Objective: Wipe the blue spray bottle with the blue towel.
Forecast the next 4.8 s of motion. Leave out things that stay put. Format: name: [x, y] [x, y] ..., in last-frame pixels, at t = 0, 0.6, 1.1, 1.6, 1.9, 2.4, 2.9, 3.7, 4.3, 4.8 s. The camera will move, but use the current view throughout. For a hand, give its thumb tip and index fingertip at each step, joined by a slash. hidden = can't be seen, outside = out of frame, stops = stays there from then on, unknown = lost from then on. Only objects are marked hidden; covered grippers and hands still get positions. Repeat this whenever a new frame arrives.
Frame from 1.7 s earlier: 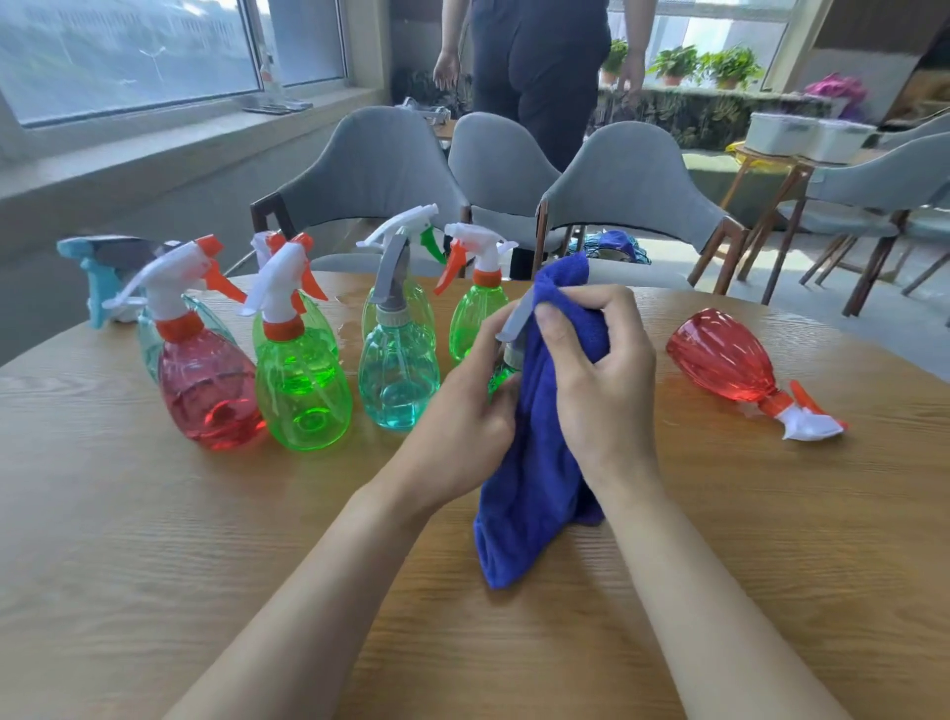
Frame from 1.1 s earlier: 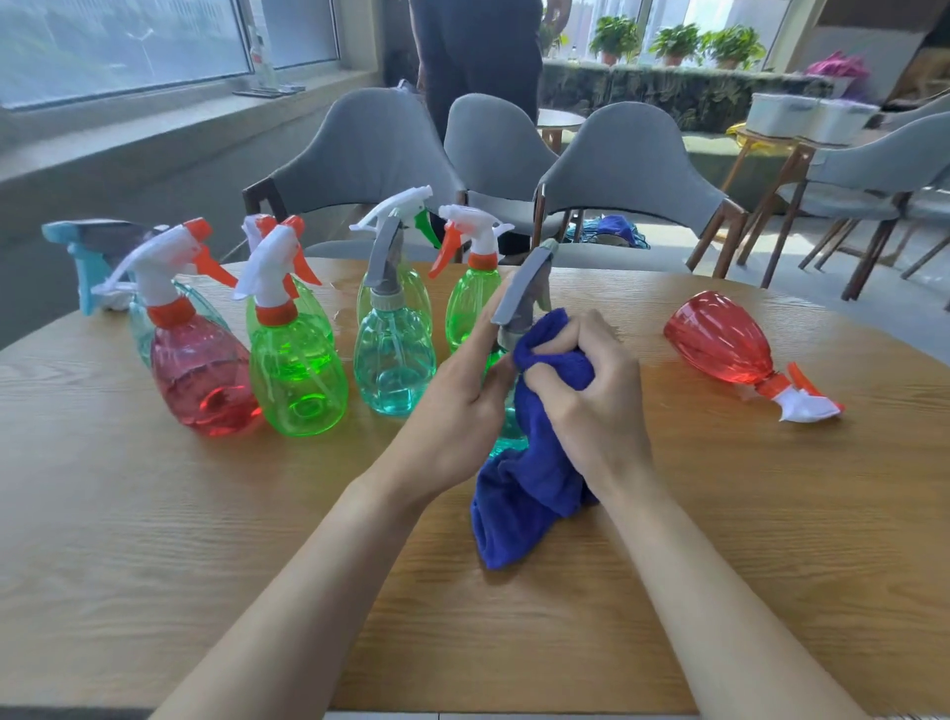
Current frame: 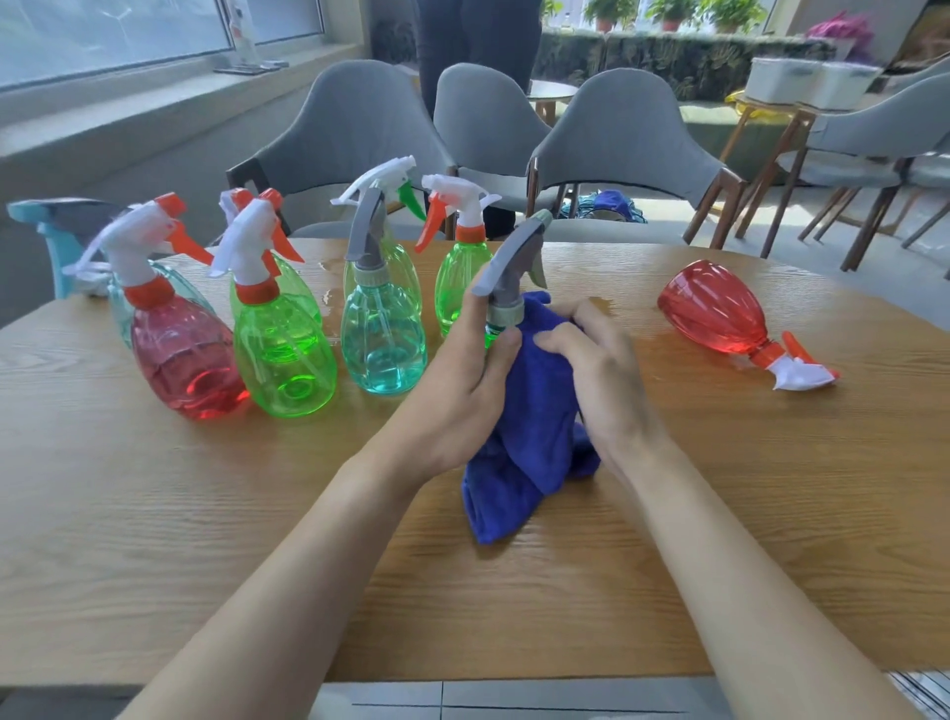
blue towel: [530, 423] [529, 427] [516, 425] [526, 425] [522, 419] [521, 421] [523, 421] [527, 436] [527, 447] [541, 426]
blue-green spray bottle with grey trigger: [502, 364] [495, 357] [495, 366] [497, 353] [489, 356] [490, 356] [494, 359] [502, 344] [495, 328] [470, 315]
left hand: [506, 327]/[514, 272] [526, 327]/[508, 287] [480, 325]/[497, 279] [532, 335]/[504, 279] [497, 300]/[508, 304] [499, 315]/[509, 326] [507, 328]/[519, 317] [507, 338]/[515, 301] [496, 329]/[488, 280] [499, 351]/[444, 277]
right hand: [533, 327]/[524, 325] [530, 318]/[515, 305] [506, 333]/[539, 336] [532, 313]/[512, 298] [532, 321]/[521, 324] [522, 305]/[512, 298] [526, 304]/[506, 285] [543, 320]/[522, 326] [550, 347]/[546, 389] [571, 313]/[578, 359]

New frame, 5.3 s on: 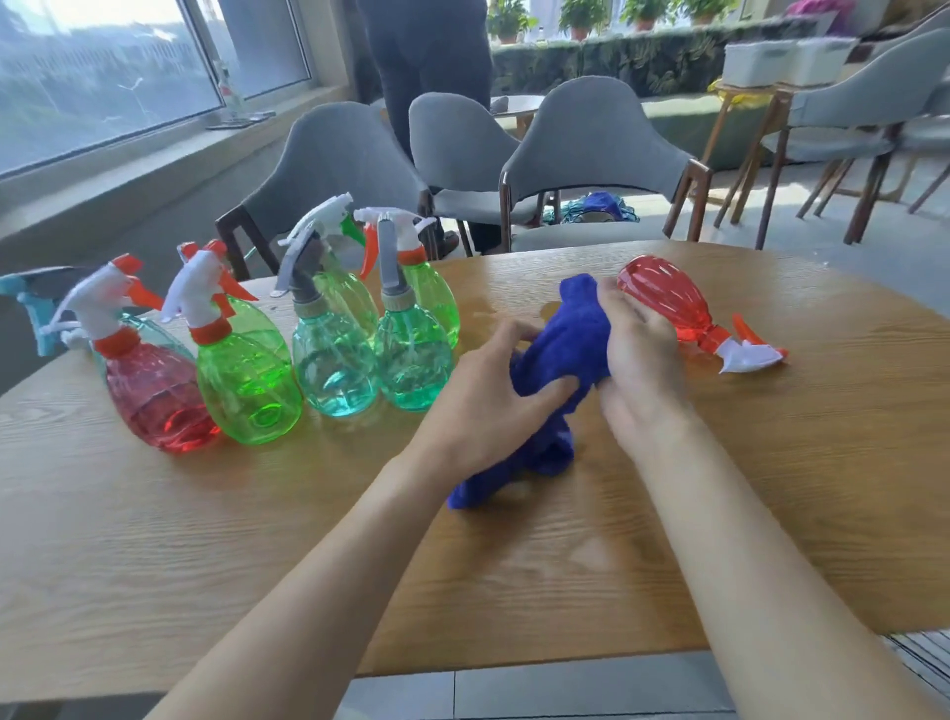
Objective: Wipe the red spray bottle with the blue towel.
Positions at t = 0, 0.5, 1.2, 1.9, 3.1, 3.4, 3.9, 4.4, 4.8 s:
blue towel: [555, 371] [620, 359] [703, 361] [623, 347] [509, 329] [546, 328] [572, 365] [532, 363] [538, 318]
red spray bottle with white and orange trigger: [675, 301] [675, 301] [650, 308] [523, 321] [482, 296] [513, 307] [533, 317] [505, 315] [503, 305]
left hand: [573, 382]/[548, 340] [610, 244]/[616, 302] [649, 335]/[644, 273] [534, 307]/[513, 324] [471, 281]/[477, 277] [520, 301]/[502, 285] [485, 271]/[521, 298] [460, 285]/[488, 296] [513, 316]/[481, 276]
right hand: [600, 273]/[574, 290] [606, 329]/[628, 261] [716, 322]/[725, 318] [639, 305]/[646, 299] [514, 331]/[496, 284] [548, 304]/[544, 267] [573, 291]/[553, 286] [529, 304]/[523, 300] [530, 304]/[541, 272]

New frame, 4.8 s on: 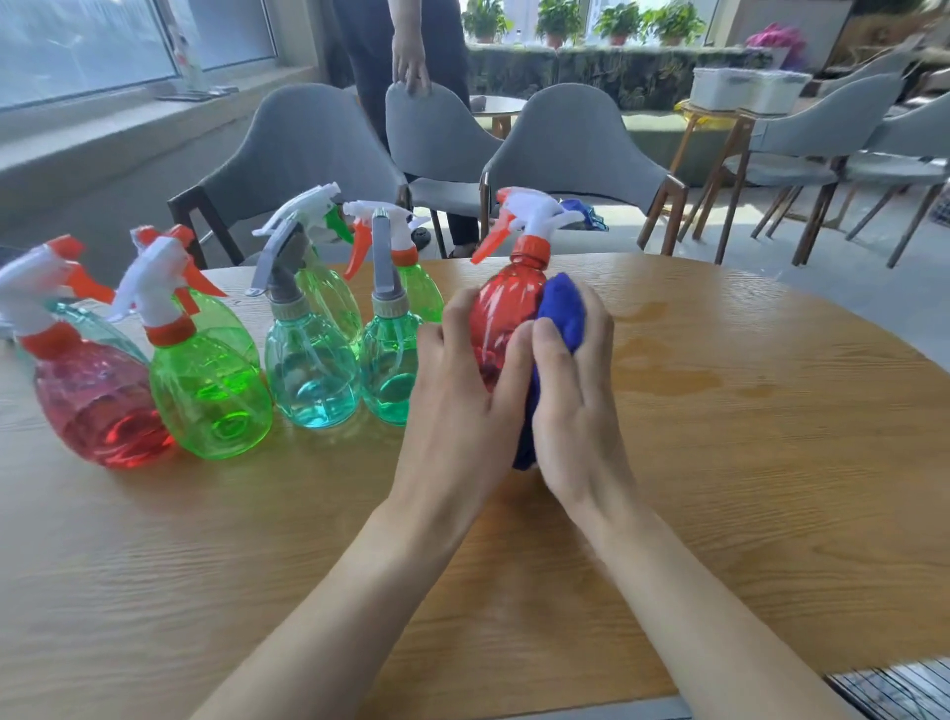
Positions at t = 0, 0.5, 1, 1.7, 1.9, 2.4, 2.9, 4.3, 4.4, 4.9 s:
blue towel: [549, 334] [536, 366] [572, 417] [570, 350] [538, 353] [558, 350] [554, 361] [582, 356] [568, 355] [561, 375]
red spray bottle with white and orange trigger: [506, 316] [496, 319] [543, 331] [522, 330] [490, 319] [510, 323] [509, 321] [538, 329] [523, 321] [524, 329]
left hand: [524, 331]/[487, 285] [511, 313]/[483, 293] [476, 303]/[498, 303] [545, 329]/[511, 311] [510, 317]/[479, 296] [527, 321]/[505, 309] [462, 278]/[508, 309] [500, 295]/[517, 307] [478, 279]/[522, 298] [480, 297]/[489, 313]
right hand: [544, 320]/[551, 285] [538, 327]/[550, 272] [580, 297]/[557, 305] [579, 291]/[588, 299] [536, 309]/[539, 291] [571, 291]/[555, 284] [571, 297]/[552, 304] [575, 279]/[547, 277] [564, 289]/[552, 276] [571, 292]/[552, 296]

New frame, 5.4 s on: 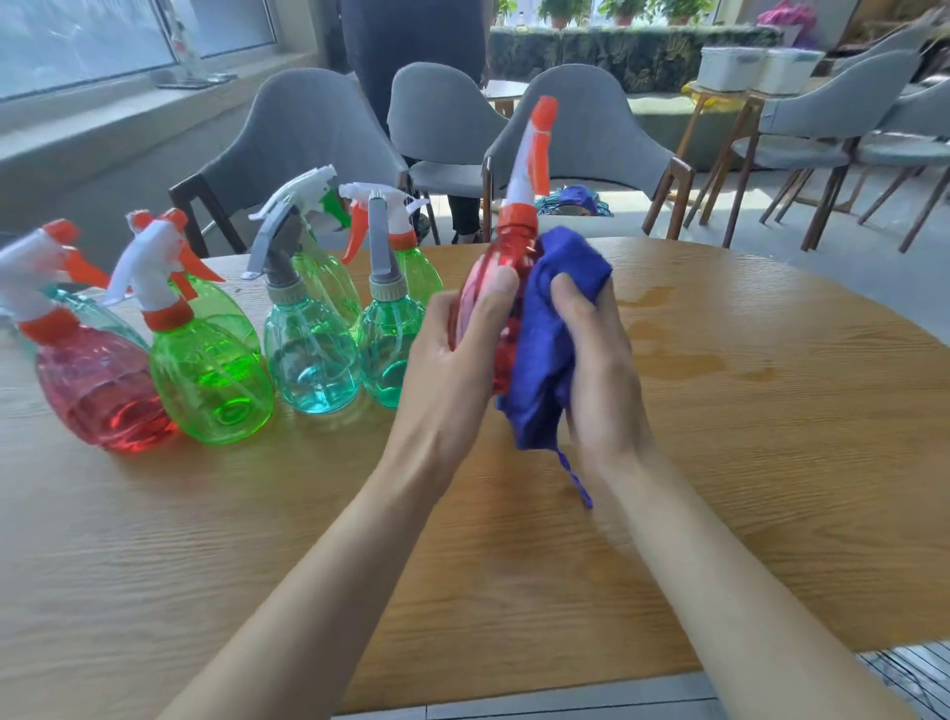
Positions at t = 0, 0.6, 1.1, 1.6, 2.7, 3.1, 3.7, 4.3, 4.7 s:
blue towel: [546, 338] [593, 341] [579, 343] [560, 333] [528, 358] [535, 363] [541, 378] [566, 358] [535, 357]
red spray bottle with white and orange trigger: [494, 301] [538, 334] [526, 323] [517, 315] [490, 300] [498, 294] [498, 316] [532, 314] [486, 313]
left hand: [506, 269]/[505, 305] [527, 294]/[546, 306] [557, 324]/[522, 285] [565, 351]/[504, 270] [488, 295]/[477, 255] [473, 290]/[480, 256] [425, 268]/[507, 280] [535, 324]/[519, 302] [496, 268]/[496, 312]
right hand: [547, 282]/[536, 260] [588, 271]/[526, 282] [560, 269]/[546, 258] [549, 277]/[549, 264] [504, 290]/[519, 285] [502, 311]/[523, 273] [532, 287]/[501, 289] [568, 277]/[561, 290] [521, 301]/[514, 296]

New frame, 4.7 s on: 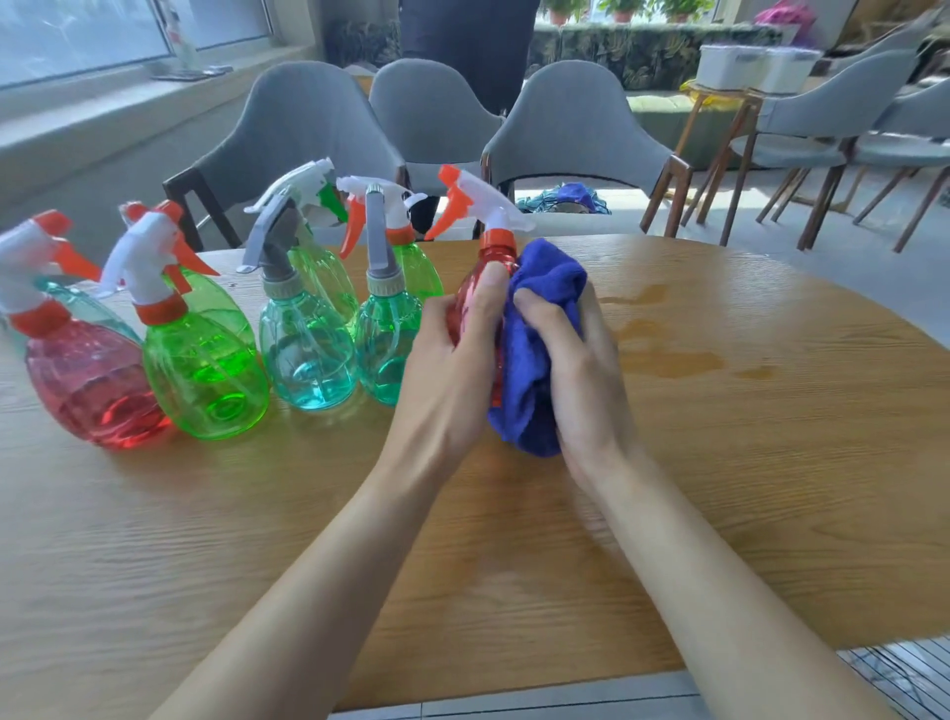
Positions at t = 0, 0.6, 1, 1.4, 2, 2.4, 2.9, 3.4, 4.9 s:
blue towel: [533, 353] [524, 352] [596, 341] [576, 350] [543, 359] [554, 376] [545, 421] [533, 430] [585, 302]
red spray bottle with white and orange trigger: [484, 309] [476, 299] [538, 353] [526, 343] [483, 289] [500, 274] [467, 275] [467, 273] [532, 372]
left hand: [495, 264]/[495, 309] [494, 288]/[491, 312] [541, 311]/[539, 342] [538, 316]/[526, 337] [458, 259]/[477, 283] [540, 285]/[490, 277] [548, 301]/[434, 253] [544, 323]/[436, 245] [572, 437]/[529, 295]
right hand: [520, 297]/[513, 292] [521, 284]/[506, 272] [582, 264]/[537, 285] [568, 271]/[532, 288] [537, 275]/[521, 278] [622, 255]/[578, 267] [567, 284]/[528, 326] [546, 312]/[501, 334] [533, 288]/[566, 295]

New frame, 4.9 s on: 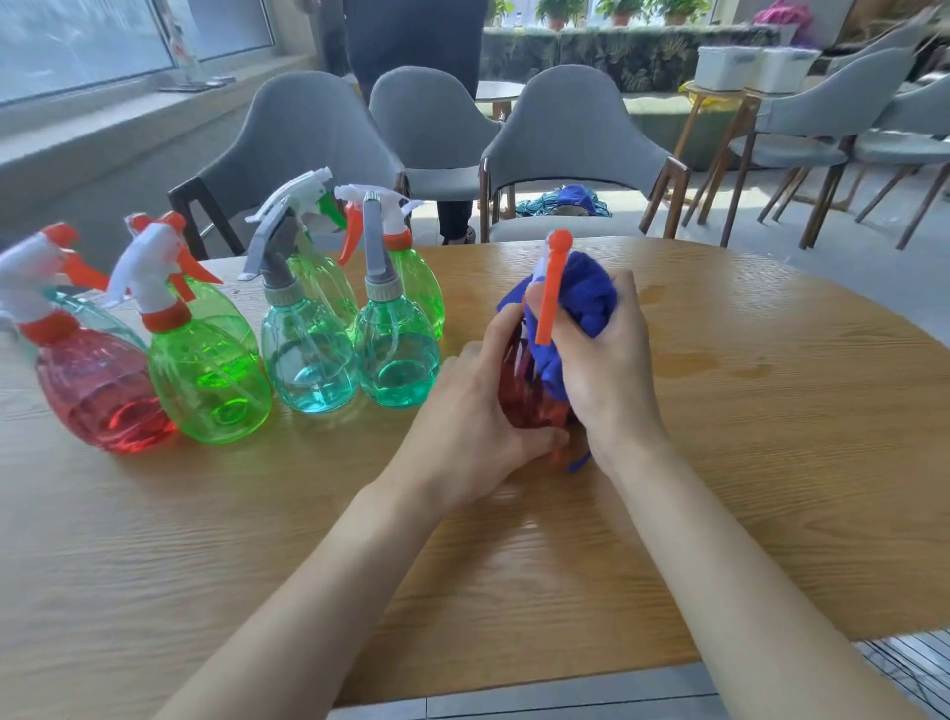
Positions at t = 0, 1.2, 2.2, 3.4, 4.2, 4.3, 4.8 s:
blue towel: [579, 304] [547, 311] [559, 353] [520, 281] [591, 348] [593, 351] [585, 340]
red spray bottle with white and orange trigger: [528, 374] [492, 357] [491, 369] [507, 377] [520, 368] [519, 368] [505, 364]
left hand: [569, 437]/[525, 298] [535, 358]/[473, 344] [538, 340]/[476, 268] [538, 358]/[530, 293] [562, 374]/[544, 293] [560, 373]/[539, 294] [547, 367]/[519, 297]
right hand: [528, 292]/[561, 298] [507, 307]/[527, 300] [585, 302]/[591, 299] [516, 275]/[503, 245] [594, 242]/[575, 260] [603, 245]/[581, 263] [605, 248]/[582, 260]

